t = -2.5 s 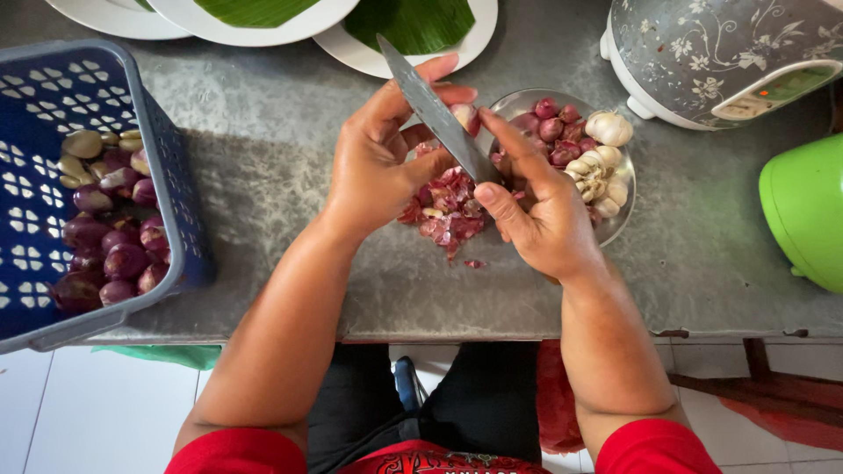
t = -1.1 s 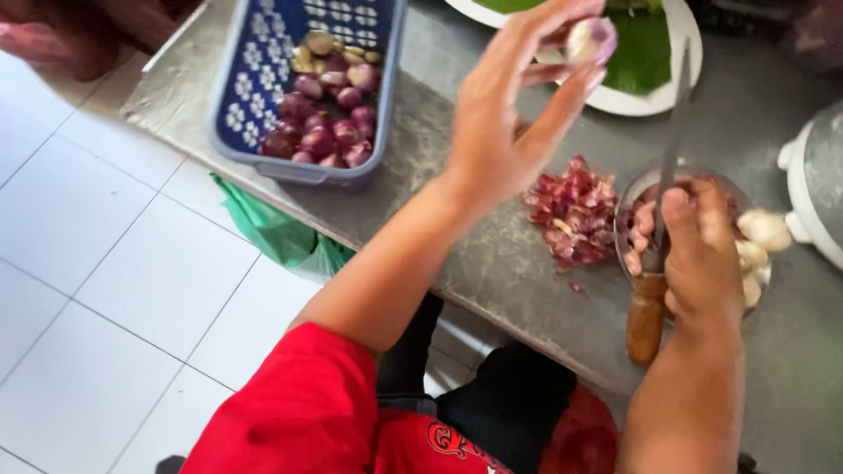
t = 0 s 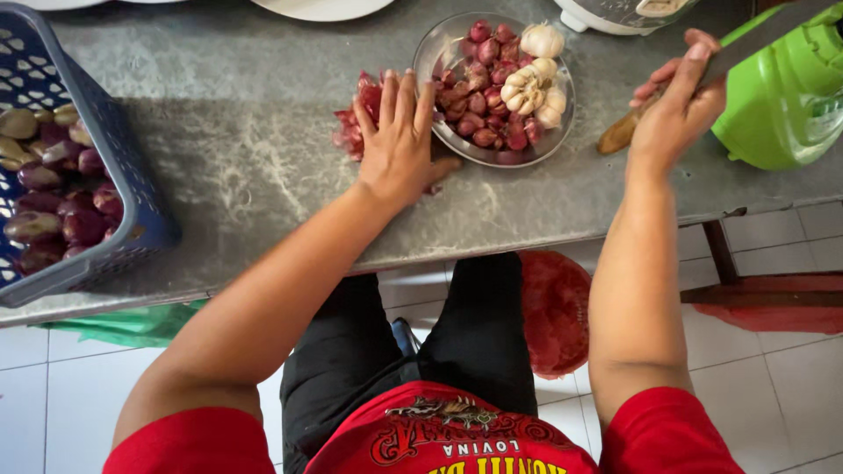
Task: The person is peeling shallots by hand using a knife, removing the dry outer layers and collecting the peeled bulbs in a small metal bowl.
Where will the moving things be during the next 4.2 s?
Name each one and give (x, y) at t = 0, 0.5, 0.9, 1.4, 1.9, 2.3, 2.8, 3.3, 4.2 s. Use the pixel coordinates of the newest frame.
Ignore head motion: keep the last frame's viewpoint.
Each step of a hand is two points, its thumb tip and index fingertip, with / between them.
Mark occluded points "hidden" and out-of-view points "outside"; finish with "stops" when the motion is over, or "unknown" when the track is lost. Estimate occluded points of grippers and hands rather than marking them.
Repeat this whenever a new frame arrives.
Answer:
wooden-handled knife: (718, 63) (552, 30) (534, 28) (569, 11) (568, 12) (562, 13) (559, 9) (464, 19) (491, 19)
round metal dish of shallots and garlic: (494, 90) (480, 103) (461, 101) (461, 90) (460, 72) (454, 40) stops
pile of red shallot skins: (373, 118) (313, 110) (293, 47) stops
left hand: (448, 167)/(424, 82) (350, 140)/(331, 84) (402, 68)/(407, 33) (382, 73)/(396, 47) (379, 85)/(385, 61) (399, 88)/(402, 57) (447, 118)/(452, 77) (430, 92)/(433, 50) (432, 81)/(431, 45)
right hand: (698, 29)/(687, 16) (531, 34)/(541, 62) (505, 2)/(509, 37) (554, 4)/outside (554, 9)/outside (545, 9)/(544, 3) (543, 6)/outside (432, 69)/(447, 56) (470, 45)/(458, 50)

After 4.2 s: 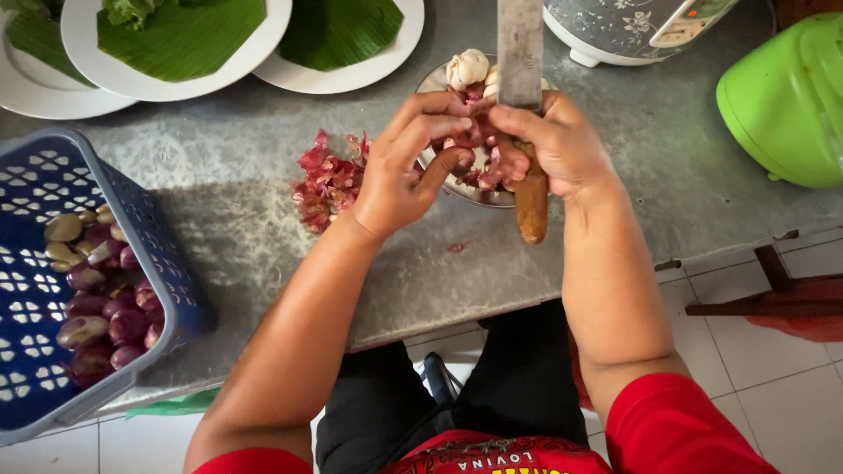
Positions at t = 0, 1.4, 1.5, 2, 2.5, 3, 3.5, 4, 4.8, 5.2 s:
wooden-handled knife: (520, 86) (380, 107) (378, 108) (377, 99) (389, 96) (415, 96) (427, 82) (409, 97) (390, 110) (388, 114)
small shallot: (462, 138) (380, 79) (380, 80) (400, 85) (407, 90) (394, 103) (378, 92) (345, 78) (389, 90) (388, 96)
left hand: (464, 152)/(463, 123) (377, 101)/(369, 66) (378, 104)/(370, 67) (389, 113)/(383, 74) (398, 115)/(394, 93) (382, 104)/(392, 71) (373, 99)/(368, 52) (334, 82)/(342, 53) (385, 109)/(379, 70) (385, 111)/(382, 78)
right hand: (500, 114)/(487, 116) (406, 144)/(399, 73) (405, 143)/(400, 70) (420, 142)/(415, 80) (426, 134)/(416, 97) (444, 113)/(423, 104) (449, 88)/(428, 84) (436, 117)/(413, 109) (424, 144)/(408, 74) (418, 147)/(401, 83)

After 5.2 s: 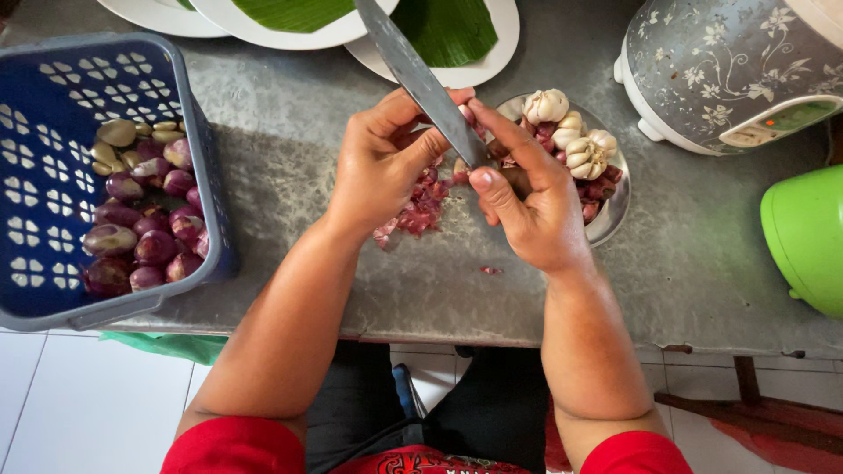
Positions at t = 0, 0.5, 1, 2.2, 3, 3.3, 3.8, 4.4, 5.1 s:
wooden-handled knife: (458, 132) (490, 124) (519, 115) (492, 118) (447, 146) (445, 142) (504, 112) (487, 114) (455, 133)
small shallot: (464, 116) (461, 111) (447, 108) (460, 119) (450, 108) (457, 111) (457, 129) (450, 103) (458, 111)
left hand: (456, 128)/(464, 98) (453, 121)/(466, 83) (441, 110)/(447, 61) (453, 131)/(449, 74) (438, 109)/(448, 87) (435, 116)/(447, 101) (448, 129)/(456, 109) (449, 120)/(446, 79) (450, 134)/(446, 74)
right hand: (476, 172)/(480, 109) (512, 139)/(476, 124) (531, 122)/(503, 101) (502, 146)/(491, 97) (455, 182)/(482, 103) (456, 181)/(479, 106) (510, 136)/(510, 91) (502, 153)/(506, 95) (468, 171)/(476, 109)

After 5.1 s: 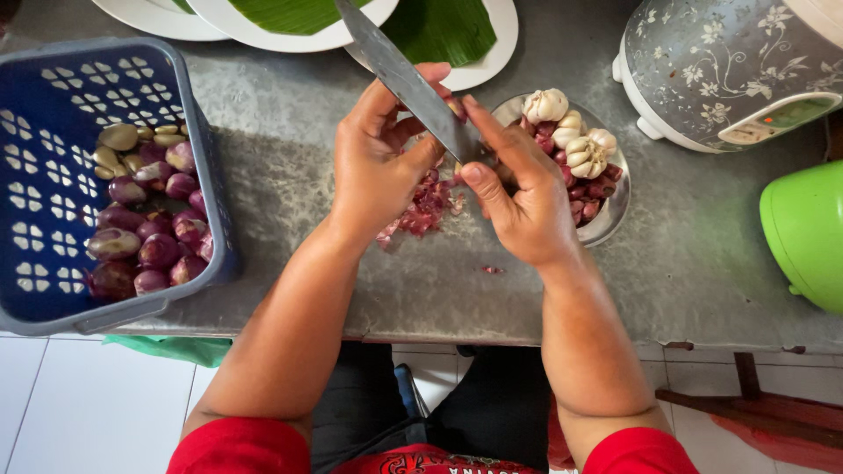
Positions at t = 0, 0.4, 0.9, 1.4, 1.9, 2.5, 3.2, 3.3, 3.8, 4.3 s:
wooden-handled knife: (450, 132) (478, 124) (510, 119) (476, 119) (451, 128) (482, 130) (451, 131) (452, 130) (472, 122) (513, 115)
left hand: (446, 132)/(441, 73) (445, 124)/(444, 78) (445, 132)/(442, 74) (441, 119)/(442, 76) (450, 137)/(457, 91) (443, 119)/(452, 79) (452, 131)/(440, 66) (451, 130)/(442, 70) (457, 136)/(450, 79) (442, 119)/(433, 47)
right hand: (464, 169)/(471, 107) (496, 152)/(471, 114) (520, 140)/(497, 99) (492, 153)/(500, 95) (471, 166)/(473, 112) (505, 155)/(465, 134) (477, 173)/(480, 111) (476, 175)/(477, 111) (497, 164)/(484, 114) (529, 151)/(506, 115)

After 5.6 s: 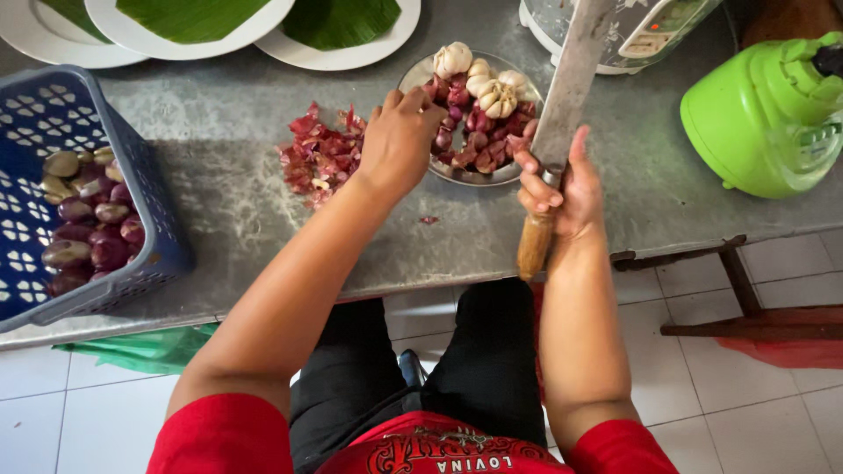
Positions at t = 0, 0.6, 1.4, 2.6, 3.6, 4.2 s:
wooden-handled knife: (557, 125) (476, 177) (335, 155) (368, 189) (399, 187) (421, 187)
small shallot: hidden (419, 170) (355, 139) (388, 183) (380, 187) (387, 194)
left hand: (428, 132)/(441, 122) (411, 179)/(427, 151) (349, 162)/(355, 121) (371, 203)/(387, 176) (377, 193)/(391, 171) (380, 203)/(391, 179)
right hand: (591, 117)/(522, 124) (471, 173)/(453, 140) (357, 189)/(361, 121) (386, 222)/(393, 183) (417, 196)/(401, 202) (434, 186)/(423, 181)

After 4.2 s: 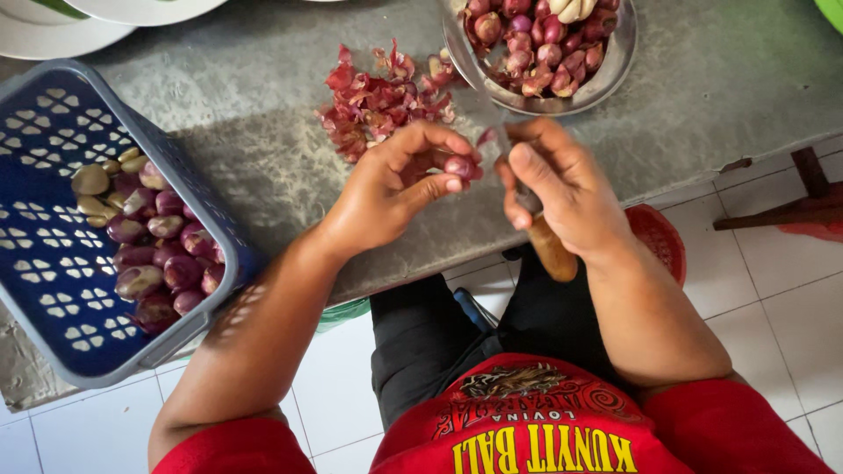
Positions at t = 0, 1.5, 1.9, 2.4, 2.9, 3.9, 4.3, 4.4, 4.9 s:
wooden-handled knife: (501, 151) (468, 148) (477, 145) (455, 158) (463, 134) (444, 159) (450, 156) (462, 136) (452, 161)
small shallot: (461, 169) (454, 152) (456, 145) (452, 142) (444, 140) (447, 138) (446, 141) (443, 151) (450, 140)
left hand: (455, 180)/(463, 149) (447, 168)/(456, 138) (446, 164)/(452, 110) (448, 167)/(447, 131) (444, 158)/(444, 118) (439, 169)/(438, 121) (441, 168)/(437, 131) (442, 166)/(440, 128) (442, 168)/(440, 116)
right hand: (520, 151)/(499, 142) (497, 189)/(476, 146) (502, 177)/(479, 136) (486, 199)/(470, 148) (490, 178)/(473, 132) (476, 204)/(472, 138) (479, 198)/(471, 145) (490, 186)/(482, 136) (487, 204)/(485, 142)

